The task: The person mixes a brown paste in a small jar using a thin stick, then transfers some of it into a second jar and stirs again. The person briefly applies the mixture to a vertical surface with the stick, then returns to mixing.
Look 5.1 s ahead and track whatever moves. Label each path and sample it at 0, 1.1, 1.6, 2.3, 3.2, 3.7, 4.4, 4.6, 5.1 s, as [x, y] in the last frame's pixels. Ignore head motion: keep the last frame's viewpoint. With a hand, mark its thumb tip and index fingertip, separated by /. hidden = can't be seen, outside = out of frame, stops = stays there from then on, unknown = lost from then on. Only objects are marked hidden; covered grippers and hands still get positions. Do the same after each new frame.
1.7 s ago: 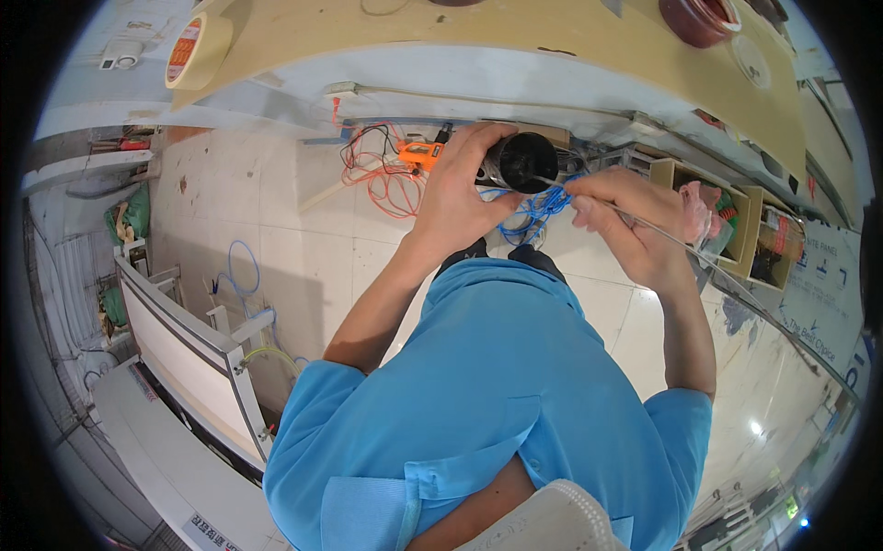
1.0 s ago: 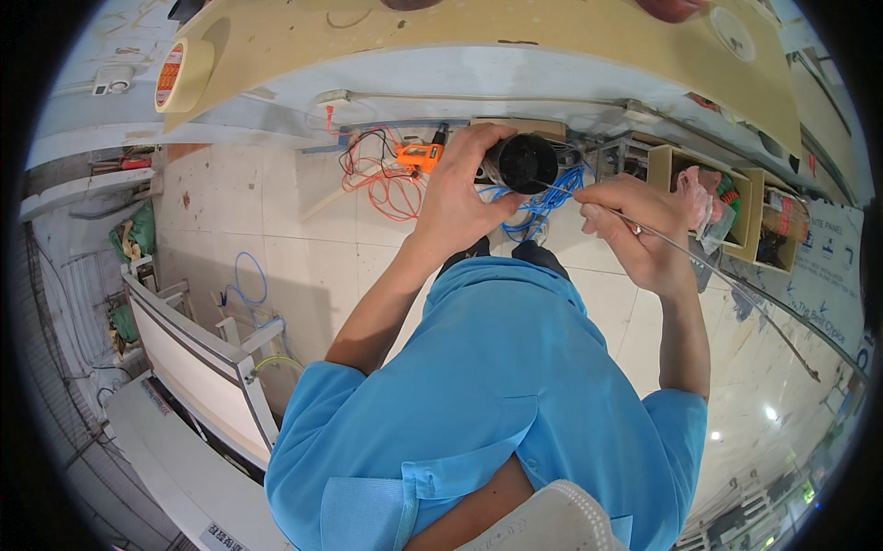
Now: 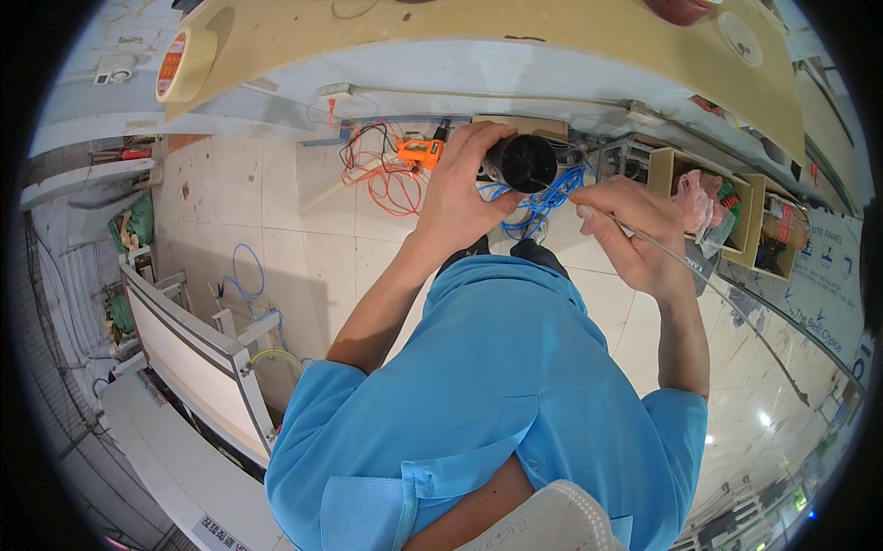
black plastic cup: [523, 163] [526, 163] [525, 165] [528, 165] [536, 172] [558, 171] [551, 171] [541, 169] [533, 165]
long thin metal stirring strip: [687, 264] [694, 255] [688, 254] [694, 250] [699, 278] [707, 278] [716, 259] [716, 249] [719, 244]
left hand: [515, 193]/[512, 132] [514, 193]/[515, 132] [513, 196]/[512, 135] [514, 192]/[516, 132] [524, 200]/[523, 141] [546, 199]/[545, 143] [537, 198]/[538, 141] [527, 194]/[531, 137] [520, 195]/[520, 133]
right hand: [590, 211]/[582, 197] [596, 202]/[590, 192] [590, 213]/[585, 203] [593, 203]/[589, 193] [602, 222]/[594, 211] [625, 217]/[618, 208] [622, 221]/[614, 210] [621, 199]/[613, 185] [620, 191]/[608, 176]

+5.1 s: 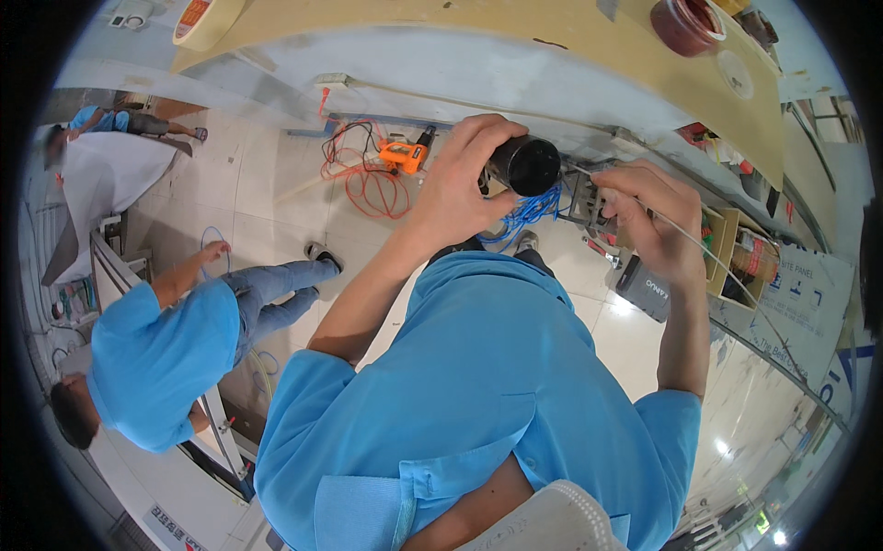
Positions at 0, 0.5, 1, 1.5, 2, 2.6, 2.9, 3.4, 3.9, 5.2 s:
black plastic cup: [528, 165] [552, 182] [550, 176] [448, 31] outside outside outside outside outside outside
long thin metal stirring strip: [701, 248] [749, 228] [773, 235] [773, 138] outside [708, 15] [707, 23] [697, 20] [700, 26] hidden
left hand: [512, 193]/[521, 133] [536, 205]/[539, 143] [530, 203]/[535, 134] [444, 81]/outside outside outside outside outside outside outside
right hand: [611, 195]/[602, 179] [653, 200]/[644, 190] [662, 208]/[650, 200] [675, 92]/[648, 73] outside outside outside outside outside unknown

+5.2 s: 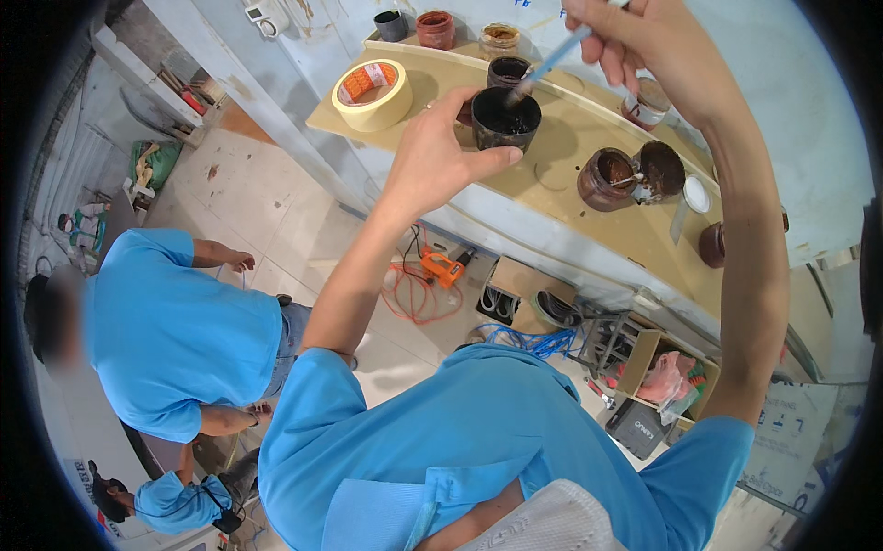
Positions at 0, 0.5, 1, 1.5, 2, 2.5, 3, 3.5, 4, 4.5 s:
long thin metal stirring strip: [596, 22] [709, 66] [763, 159] [767, 217] [755, 397] [728, 497] [735, 510] [727, 520] [723, 529] [721, 534]
small jar of brown paste: [607, 180] [607, 180] [607, 180] [608, 206] [624, 351] [641, 446] [651, 468] [653, 472] [652, 478] [651, 481]
left hand: [514, 157]/[485, 98] [519, 154]/[488, 103] [588, 219]/[569, 148] [598, 232]/[604, 173] [607, 356]/[619, 317] [633, 443]/[642, 418] [644, 465]/[657, 445] [646, 471]/[660, 450] [645, 476]/[659, 457] [645, 479]/[659, 461]
right hand: [565, 2]/[575, 35] [674, 45]/[659, 66] [722, 137]/[707, 148] [684, 193]/[676, 195] [677, 381]/[670, 376] [675, 477]/[675, 468] [680, 494]/[679, 486] [678, 499]/[678, 493] [674, 507]/[675, 502] [674, 511]/[674, 506]

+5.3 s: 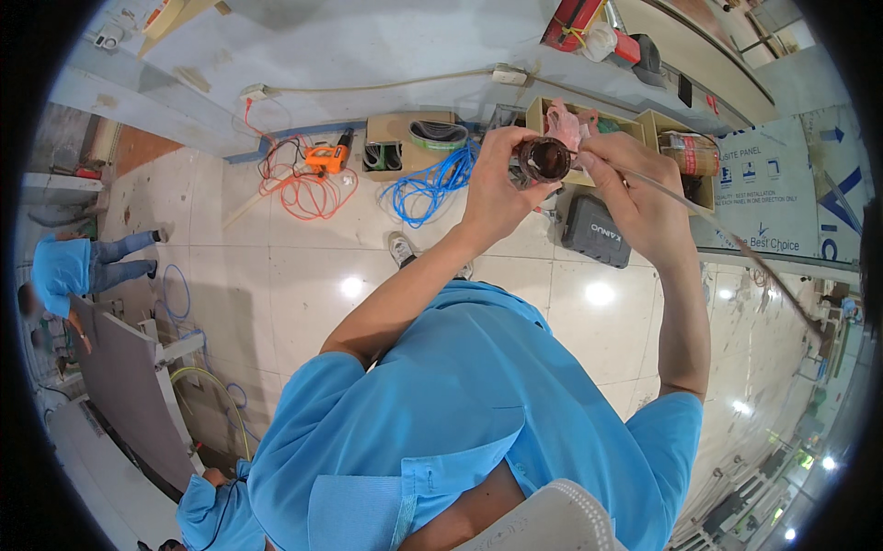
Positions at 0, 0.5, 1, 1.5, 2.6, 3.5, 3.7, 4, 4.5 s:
long thin metal stirring strip: [704, 214] [706, 207] [713, 197] [715, 186] [735, 221] [737, 210] [733, 219] [725, 218] [717, 219]
small jar of brown paste: [542, 161] [543, 158] [544, 156] [549, 159] [566, 155] [557, 141] [554, 137] stops
left hand: [552, 183]/[535, 137] [554, 177]/[535, 133] [554, 176]/[537, 133] [557, 177]/[542, 134] [571, 179]/[566, 130] [559, 166]/[558, 115] stops
right hand: [587, 165]/[584, 158] [590, 162]/[589, 157] [594, 163]/[591, 159] [599, 164]/[596, 162] [615, 156]/[617, 158] [618, 134]/[618, 130] [618, 130]/[619, 129] [614, 127]/[615, 124] [606, 135]/[607, 130]

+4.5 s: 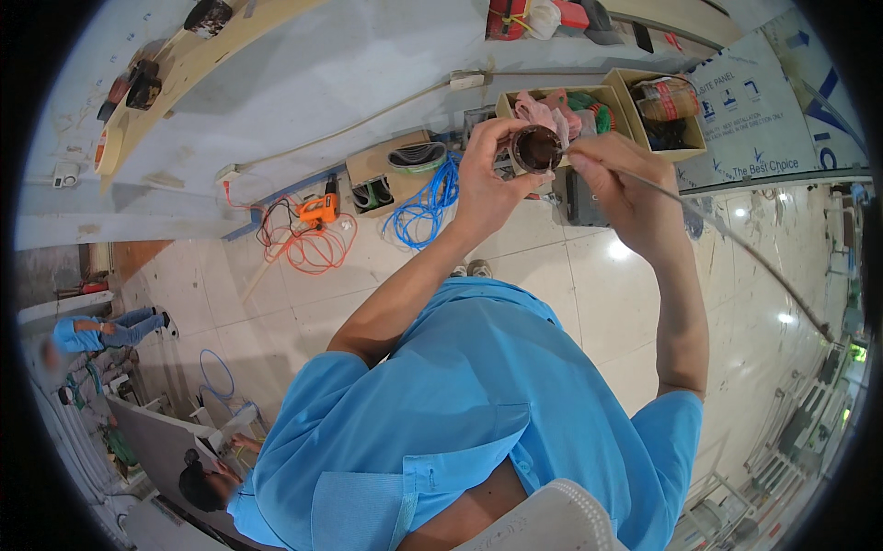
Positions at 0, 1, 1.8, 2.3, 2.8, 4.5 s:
long thin metal stirring strip: [711, 220] [709, 230] [713, 218] [718, 186] [720, 210] [745, 171]
small jar of brown paste: [531, 152] [534, 154] [540, 156] [537, 159] [531, 159] [693, 162]
left hand: [544, 177]/[523, 125] [543, 180]/[528, 127] [547, 182]/[531, 133] [546, 180]/[529, 134] [544, 183]/[523, 135] [698, 188]/[689, 153]
right hand: [580, 161]/[580, 153] [584, 175]/[581, 164] [589, 168]/[587, 158] [590, 156]/[589, 153] [597, 158]/[595, 153] [752, 163]/[743, 162]

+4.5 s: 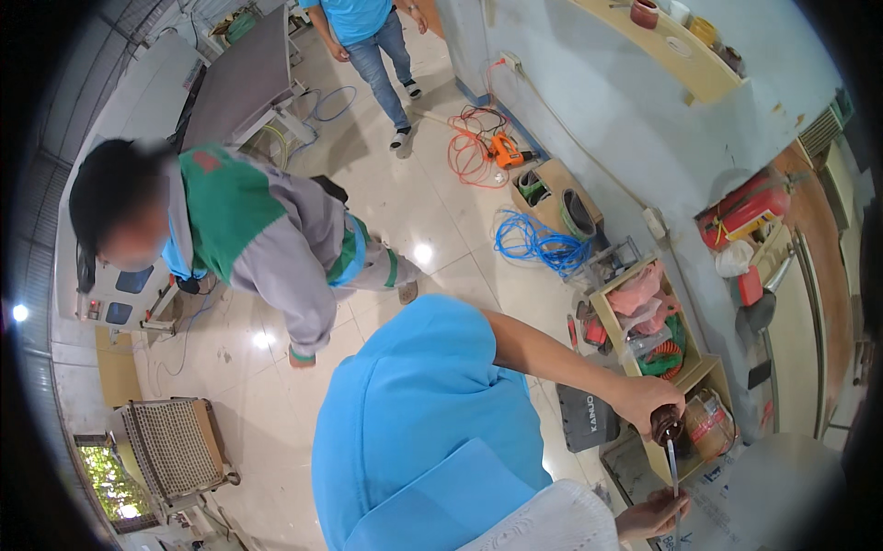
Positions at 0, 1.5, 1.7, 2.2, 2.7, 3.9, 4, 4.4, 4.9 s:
long thin metal stirring strip: [676, 496] outside outside outside outside outside outside outside outside
small jar of brown paste: [665, 423] outside outside outside outside outside outside outside outside
left hand: [642, 441]/[672, 415] outside outside outside outside outside outside outside outside
right hand: [688, 499]/[684, 490] outside outside outside outside outside outside outside outside

